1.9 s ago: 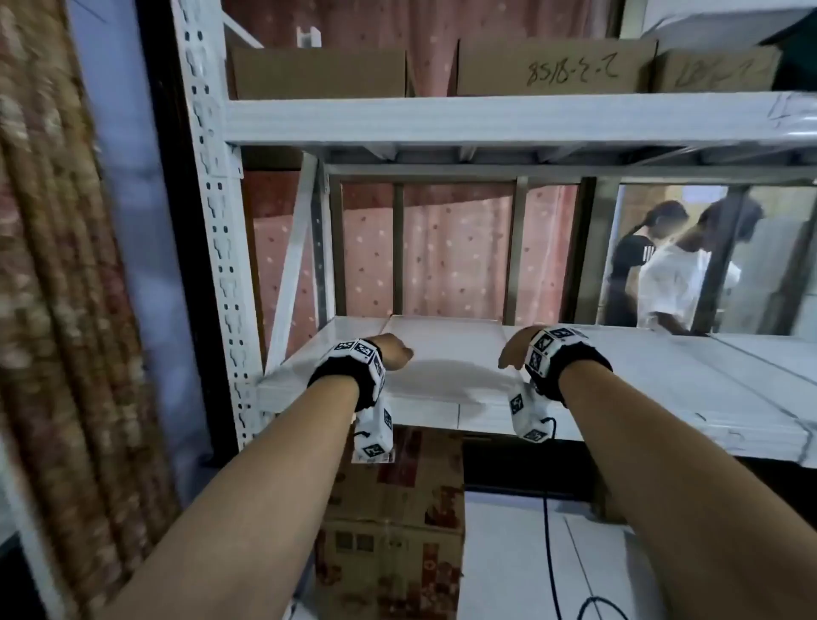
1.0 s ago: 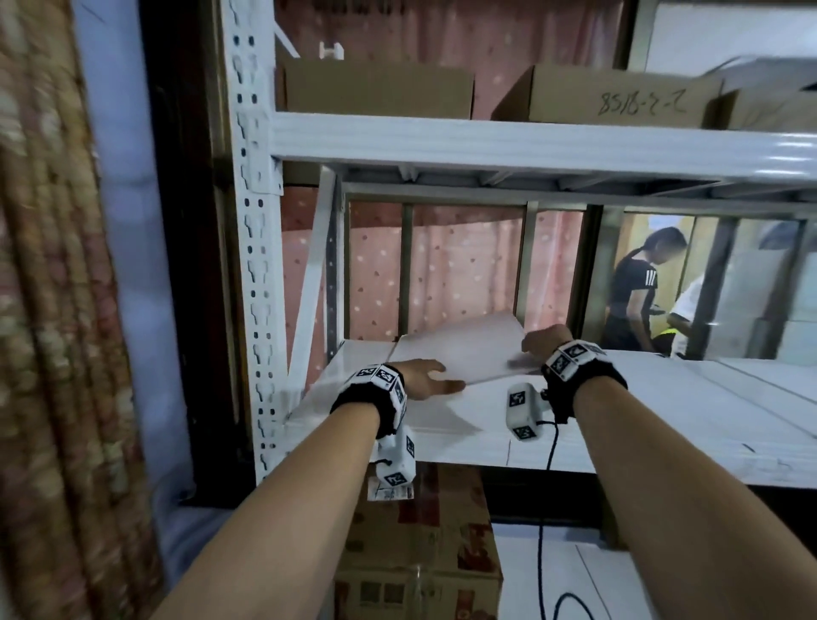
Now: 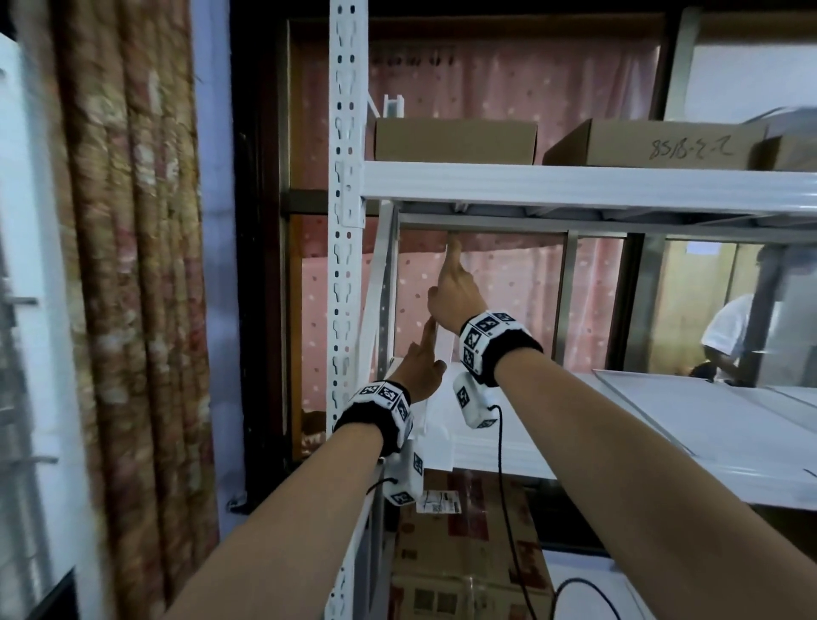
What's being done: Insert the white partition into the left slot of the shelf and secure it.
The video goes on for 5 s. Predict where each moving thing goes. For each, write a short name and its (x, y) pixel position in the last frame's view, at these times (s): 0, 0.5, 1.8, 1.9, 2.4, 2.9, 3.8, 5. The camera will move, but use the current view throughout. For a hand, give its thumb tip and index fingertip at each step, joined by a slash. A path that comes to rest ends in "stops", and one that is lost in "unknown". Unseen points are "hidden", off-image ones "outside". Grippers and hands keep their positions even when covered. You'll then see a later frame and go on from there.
left hand: (439, 364)/(434, 313) (440, 359)/(434, 308) (452, 356)/(439, 308) (452, 355)/(439, 306) (453, 358)/(440, 306) (454, 366)/(432, 312) (446, 379)/(433, 328) (440, 356)/(447, 328)
right hand: (440, 293)/(450, 243) (442, 299)/(455, 236) (448, 296)/(462, 237) (449, 294)/(465, 235) (449, 294)/(463, 236) (439, 298)/(450, 237) (442, 310)/(459, 251) (444, 278)/(451, 247)

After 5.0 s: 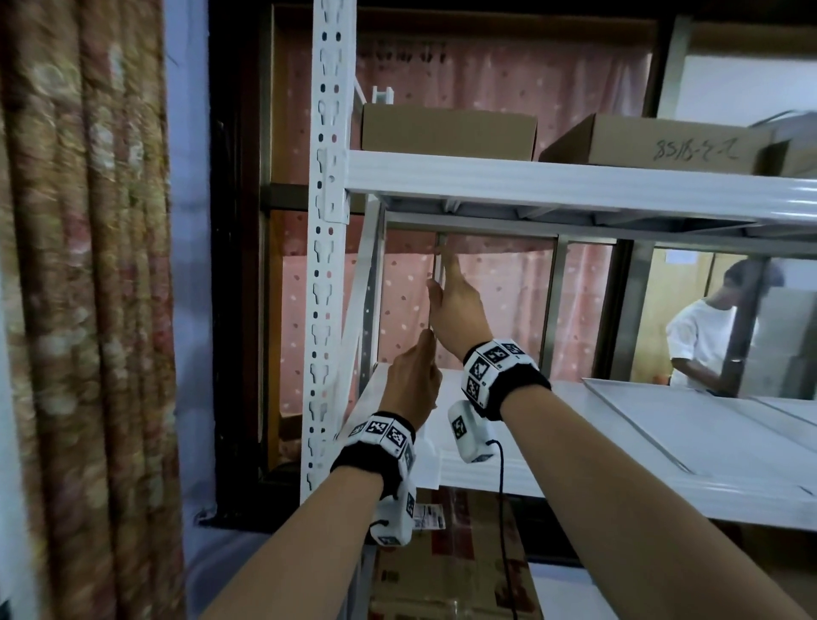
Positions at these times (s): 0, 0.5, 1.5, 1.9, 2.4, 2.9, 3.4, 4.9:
white partition panel: (434, 320) (432, 338) (432, 338) (443, 343) (515, 345) (559, 349) (559, 349) (551, 347)
left hand: (428, 366)/(436, 335) (414, 396)/(407, 404) (417, 450)/(411, 468) (429, 453)/(421, 478) (514, 461)/(502, 487) (565, 467)/(562, 488) (558, 462)/(547, 485) (562, 465)/(554, 477)
right hand: (434, 281)/(442, 247) (458, 351)/(458, 362) (425, 448)/(422, 466) (436, 453)/(437, 468) (525, 465)/(524, 483) (572, 467)/(567, 482) (597, 459)/(602, 462) (564, 462)/(556, 470)

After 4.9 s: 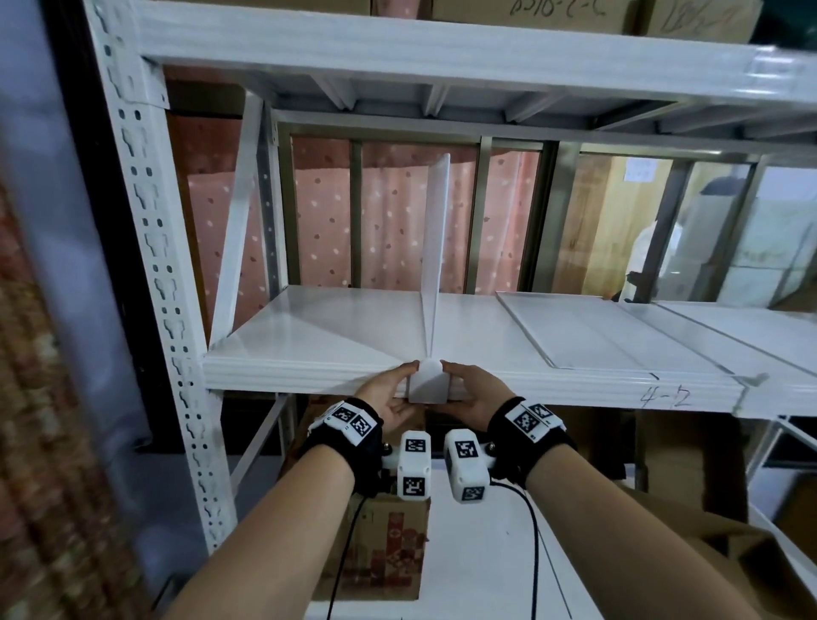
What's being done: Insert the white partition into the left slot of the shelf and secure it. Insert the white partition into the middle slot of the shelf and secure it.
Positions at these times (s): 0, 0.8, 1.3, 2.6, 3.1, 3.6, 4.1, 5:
white partition panel: (577, 331) (577, 331) (577, 331) (577, 331) (577, 331) (577, 331) (577, 331) (639, 270)
left hand: (426, 367)/(419, 377) (413, 341)/(418, 346) (445, 302)/(425, 265) (571, 289)/(560, 282) (672, 327)/(666, 327) (690, 365)/(672, 359) (667, 369)/(655, 359) (684, 336)/(660, 291)
right hand: (433, 364)/(433, 373) (467, 317)/(465, 329) (440, 196)/(457, 151) (620, 255)/(628, 256) (755, 332)/(755, 336) (765, 350)/(763, 343) (693, 339)/(684, 332) (765, 228)/(755, 213)

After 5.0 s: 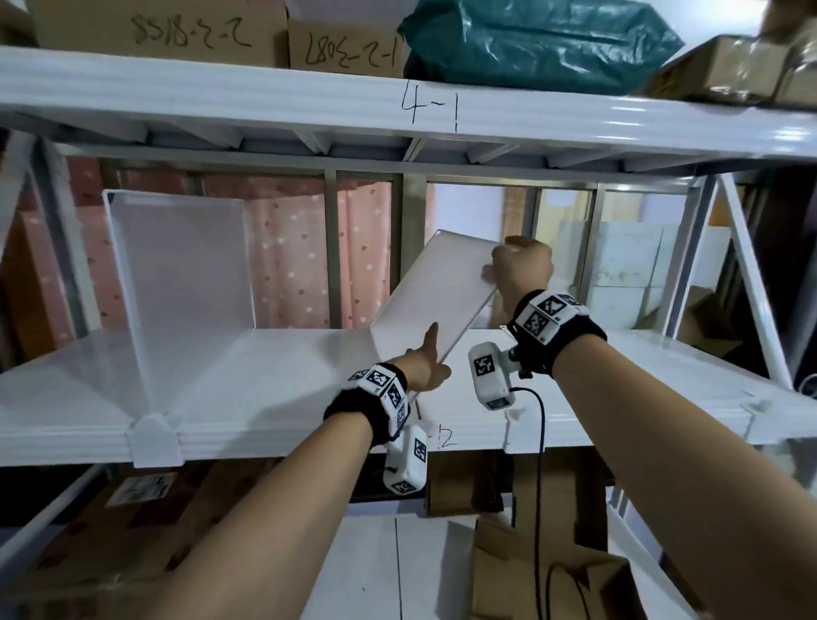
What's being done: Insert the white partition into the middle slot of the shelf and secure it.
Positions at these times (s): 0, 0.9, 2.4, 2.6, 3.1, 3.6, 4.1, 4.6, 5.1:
white partition panel: (431, 300) (521, 286) (524, 292) (521, 294) (524, 292) (528, 292) stops
left hand: (443, 371)/(432, 324) (557, 350)/(529, 293) (553, 349)/(537, 295) (549, 344)/(528, 293) (543, 352)/(533, 290) (545, 352)/(537, 286) (547, 352)/(541, 286) (547, 356)/(543, 288) (547, 360)/(536, 297)
right hand: (502, 257)/(505, 242) (560, 283)/(581, 200) (543, 276)/(556, 190) (539, 276)/(553, 186) (538, 276)/(552, 185) (543, 272)/(559, 182) (544, 271)/(564, 184) stops

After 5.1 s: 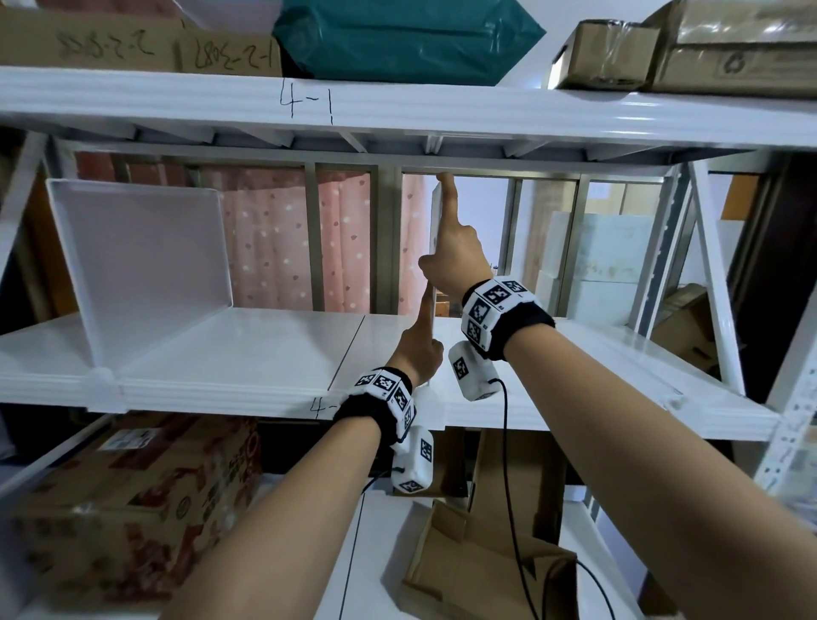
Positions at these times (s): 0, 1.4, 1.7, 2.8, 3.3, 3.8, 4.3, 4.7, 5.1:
white partition panel: (434, 275) (431, 284) (435, 275) (433, 288) (433, 289) (427, 287) (385, 285) (356, 280) (359, 281)
left hand: (436, 341)/(430, 281) (449, 341)/(423, 292) (434, 324)/(432, 282) (409, 389)/(411, 433) (429, 391)/(416, 414) (418, 395)/(410, 404) (374, 393)/(366, 396) (340, 392)/(337, 395) (340, 386)/(334, 399)
right hand: (433, 260)/(447, 177) (423, 257)/(447, 190) (449, 250)/(446, 199) (442, 405)/(450, 430) (432, 392)/(425, 409) (432, 395)/(420, 417) (386, 392)/(374, 416) (353, 394)/(345, 408) (361, 389)/(357, 401)

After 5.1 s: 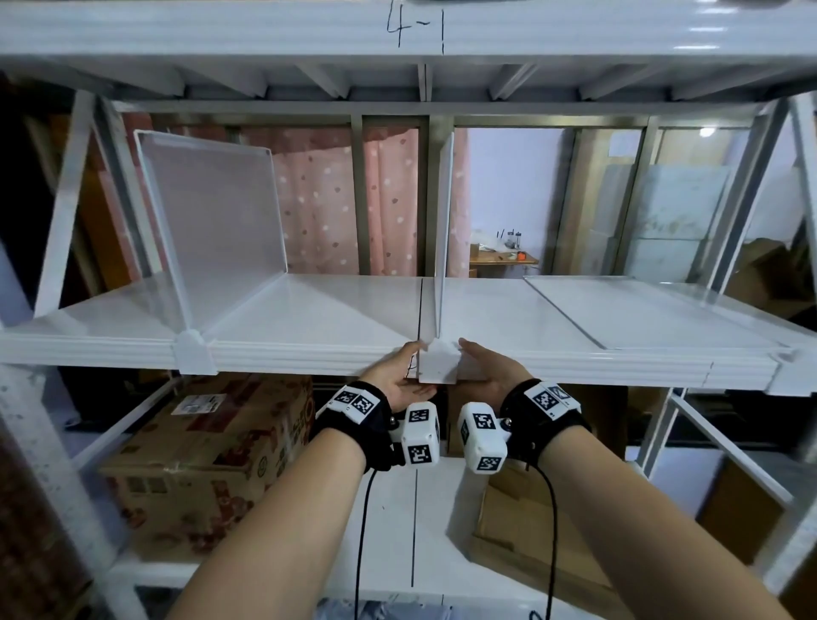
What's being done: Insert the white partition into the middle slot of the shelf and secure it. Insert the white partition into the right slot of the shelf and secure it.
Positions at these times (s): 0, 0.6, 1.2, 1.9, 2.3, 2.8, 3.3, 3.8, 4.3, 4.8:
white partition panel: (645, 314) (645, 314) (645, 314) (645, 314) (645, 314) (643, 307) (691, 272) (813, 230) (809, 235) outside
left hand: (434, 344)/(426, 357) (436, 345)/(433, 356) (460, 381)/(465, 396) (674, 329)/(661, 327) (646, 331)/(630, 323) (654, 344)/(620, 340) (705, 317)/(699, 291) outside/(808, 259) outside/(801, 246) outside
right hand: (456, 346)/(450, 359) (447, 348)/(446, 366) (457, 365)/(474, 384) (704, 329)/(707, 327) (728, 322)/(745, 327) (753, 328)/(737, 318) (794, 254)/(791, 251) outside outside outside

